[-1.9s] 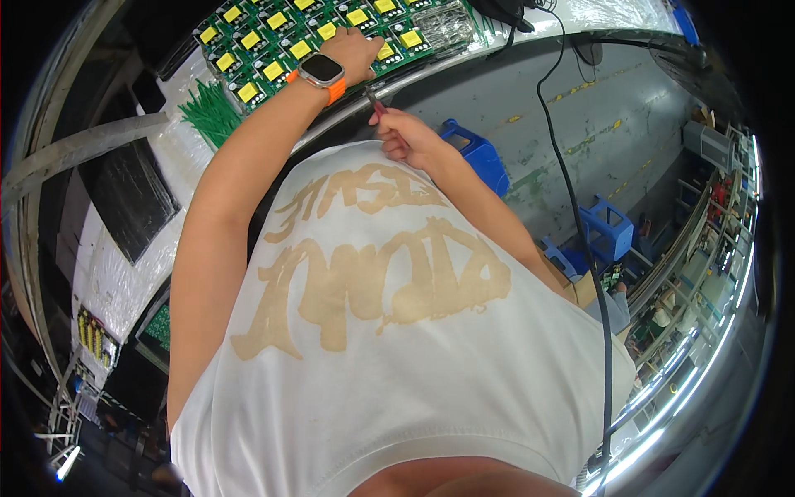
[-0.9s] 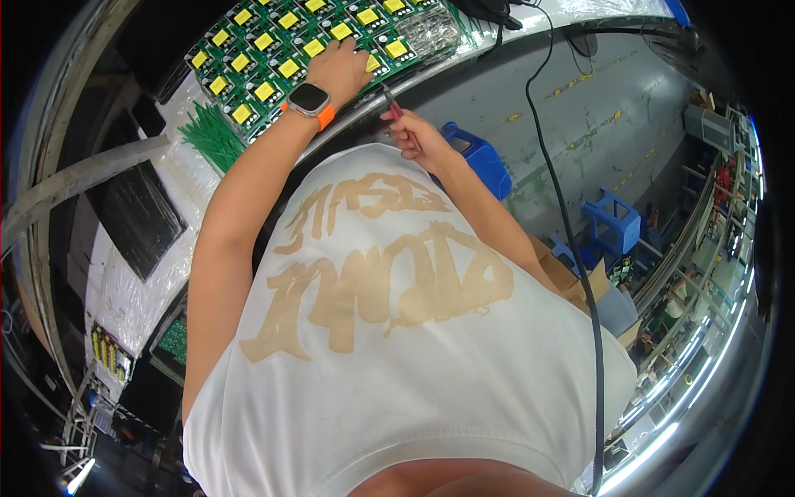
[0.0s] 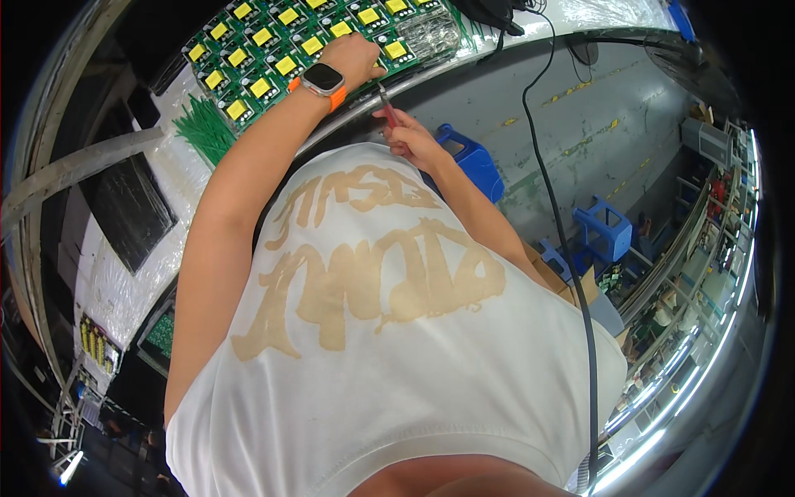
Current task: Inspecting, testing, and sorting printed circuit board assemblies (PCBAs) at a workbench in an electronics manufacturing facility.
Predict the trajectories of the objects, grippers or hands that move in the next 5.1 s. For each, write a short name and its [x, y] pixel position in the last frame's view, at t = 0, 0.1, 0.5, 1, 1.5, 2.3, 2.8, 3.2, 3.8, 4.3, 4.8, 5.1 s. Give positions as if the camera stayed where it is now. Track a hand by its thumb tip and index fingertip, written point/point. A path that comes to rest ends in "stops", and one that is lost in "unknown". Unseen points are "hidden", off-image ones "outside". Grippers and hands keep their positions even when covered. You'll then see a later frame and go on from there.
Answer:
red-handled pliers: [389, 111] [389, 111] [390, 112] [396, 105] [393, 102] [416, 94] [416, 94] [416, 95] [373, 99] [330, 137] [306, 124] [319, 131]
thin green circuit board edge strip: hidden hidden hidden hidden hidden [387, 77] [387, 77] [393, 81] [325, 98] [216, 157] hidden hidden
left hand: [379, 69]/[355, 63] [380, 70]/[356, 64] [380, 71]/[359, 64] [381, 67]/[367, 58] [384, 68]/[375, 56] [390, 53]/[389, 43] [403, 57]/[394, 46] [405, 54]/[396, 42] [328, 132]/[335, 133] [228, 162]/[222, 164] [260, 265]/[261, 260] [365, 335]/[363, 335]
right hand: [391, 138]/[375, 116] [392, 138]/[375, 115] [392, 137]/[375, 113] [401, 128]/[388, 113] [396, 127]/[394, 124] [417, 116]/[404, 102] [417, 117]/[404, 105] [414, 118]/[415, 110] [397, 129]/[376, 108] [341, 158]/[323, 141] [326, 136]/[307, 134] [334, 138]/[317, 142]

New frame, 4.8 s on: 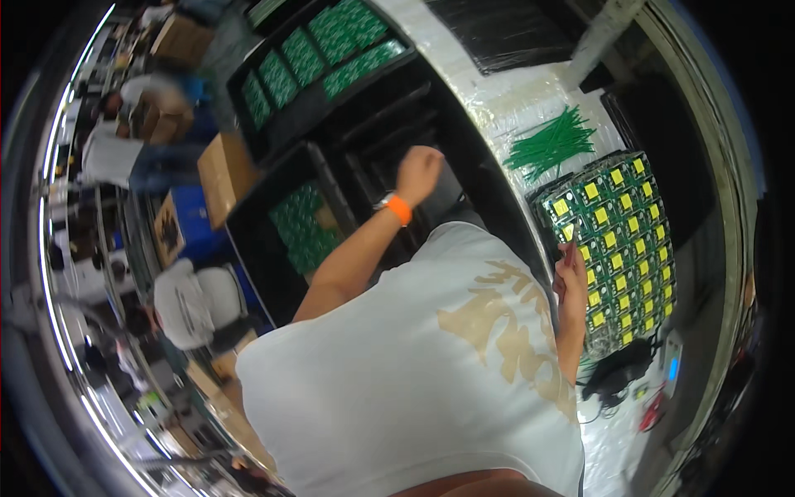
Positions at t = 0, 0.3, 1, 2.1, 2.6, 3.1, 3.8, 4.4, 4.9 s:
red-handled pliers: [570, 252] [565, 264] [545, 272] [518, 279] [556, 257] [631, 301] [582, 316] [565, 310] [540, 321]
green circuit board panel with three yellow transformers: [298, 226] [298, 226] [305, 226] [289, 244] [473, 242] [556, 301] [575, 253] [478, 220] [471, 233]
left hand: [436, 158]/[437, 159] [328, 248]/[326, 245] [298, 222]/[300, 232] [282, 272]/[281, 265] [441, 248]/[458, 237] [554, 281]/[566, 287] [569, 307]/[586, 269] [474, 246]/[477, 195] [478, 268]/[498, 220]
right hand: [559, 269]/[559, 248] [559, 276]/[553, 257] [542, 280]/[536, 266] [515, 296]/[506, 273] [538, 284]/[534, 246] [614, 326]/[620, 287] [580, 306]/[613, 278] [551, 334]/[558, 294] [528, 354]/[523, 324]

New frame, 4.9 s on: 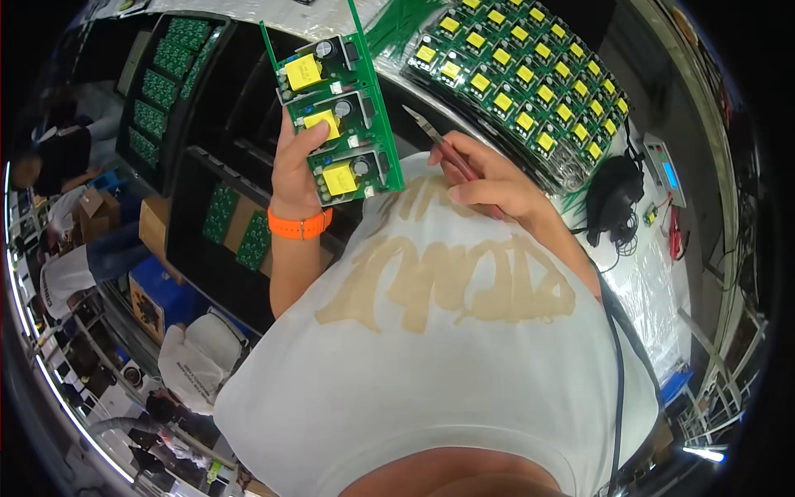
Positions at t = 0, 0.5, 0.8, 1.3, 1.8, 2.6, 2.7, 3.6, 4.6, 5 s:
red-handled pliers: [447, 152] [451, 158] [451, 157] [449, 158] [446, 159] [427, 138] [434, 137] [433, 137] [435, 157] [437, 156]
green circuit board panel with three yellow transformers: [333, 122] [347, 120] [349, 116] [347, 118] [346, 121] [344, 113] [353, 113] [349, 109] [320, 97] [308, 92]
left hand: [325, 132]/[319, 81] [340, 128]/[337, 78] [344, 124]/[341, 74] [343, 128]/[339, 76] [342, 131]/[335, 78] [352, 120]/[327, 75] [362, 122]/[333, 79] [357, 115]/[331, 72] unknown
right hand: [458, 193]/[433, 167] [461, 200]/[435, 170] [467, 201]/[438, 173] [464, 200]/[436, 173] [462, 203]/[436, 176] [444, 178]/[436, 144] [449, 177]/[441, 136] [441, 165]/[431, 136] [456, 194]/[430, 170] [458, 196]/[433, 171]

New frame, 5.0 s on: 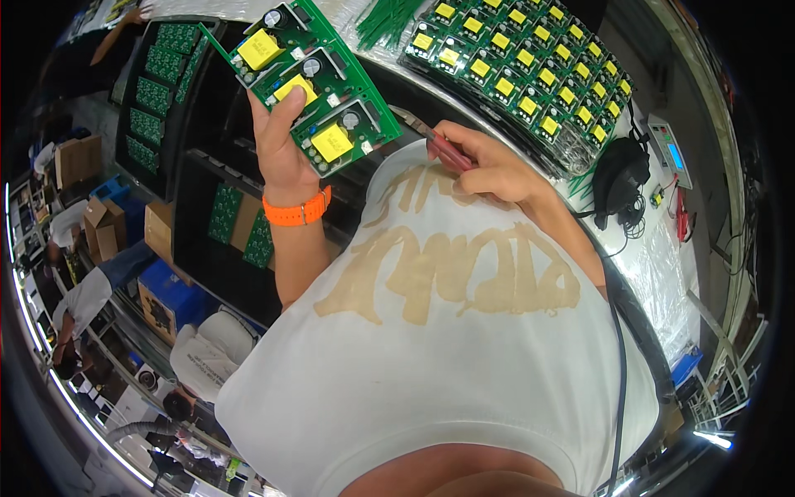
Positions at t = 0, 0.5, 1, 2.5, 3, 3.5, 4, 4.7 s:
red-handled pliers: [441, 145] [439, 148] [429, 141] [441, 102] [439, 102] [433, 96] [455, 81] [585, 178]
green circuit board panel with three yellow transformers: [304, 88] [307, 91] [309, 91] hidden [349, 110] [355, 105] [373, 94] [474, 98]
thin green circuit board edge strip: hidden hidden hidden hidden [395, 65] [397, 63] [423, 37] [590, 162]
right hand: [464, 186]/[437, 162] [462, 189]/[433, 165] [448, 172]/[430, 146] [456, 149]/[427, 119] [454, 150]/[424, 122] [445, 145]/[420, 113] [447, 123]/[438, 92] [574, 187]/[582, 187]

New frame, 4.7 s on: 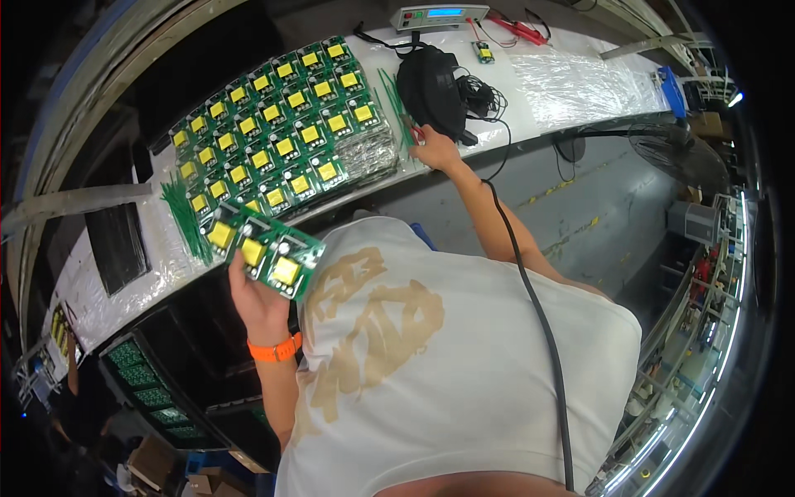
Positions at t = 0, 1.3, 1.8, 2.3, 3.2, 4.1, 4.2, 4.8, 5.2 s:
red-handled pliers: [415, 133] [426, 126] [418, 132] [427, 135] [372, 205] stops
green circuit board panel with three yellow transformers: [257, 250] [387, 149] stops
left hand: [243, 254]/[251, 229] [373, 175]/[379, 177] [381, 186]/[381, 178] [360, 173]/[376, 145] [355, 162]/[368, 137] [362, 163]/[379, 133] [362, 163]/[379, 133] [361, 160]/[372, 134] [363, 161]/[368, 140]
right hand: [416, 151]/[423, 140] [424, 143]/[412, 123] [411, 144]/[404, 128] [419, 148]/[422, 135] [372, 222]/[364, 212] [376, 222]/[368, 213] [375, 221]/[367, 212] [375, 225]/[363, 210] [372, 225]/[361, 206]

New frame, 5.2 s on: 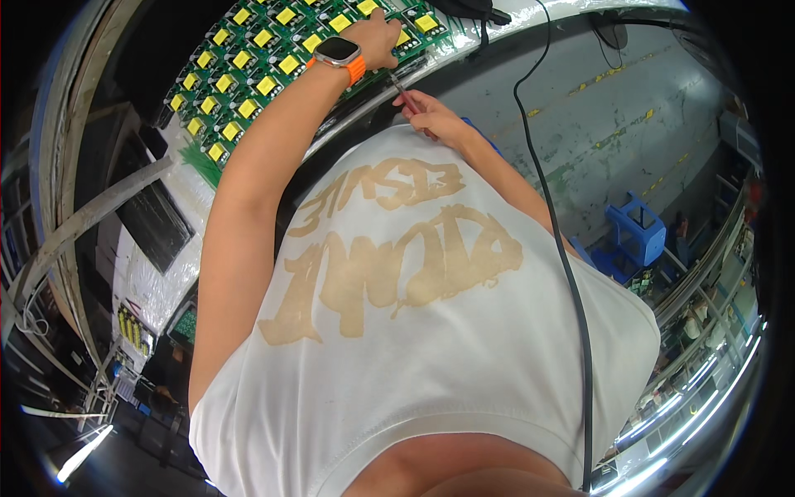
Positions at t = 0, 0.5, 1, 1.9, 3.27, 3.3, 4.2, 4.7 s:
red-handled pliers: [409, 99] [408, 100] [405, 102] [394, 95] [424, 85] [425, 86] [416, 77] [417, 74]
right hand: [413, 123]/[396, 105] [413, 124]/[397, 109] [409, 125]/[394, 111] [389, 107]/[394, 109] [427, 108]/[417, 97] [427, 108]/[417, 97] [417, 97]/[420, 94] [417, 94]/[420, 91]

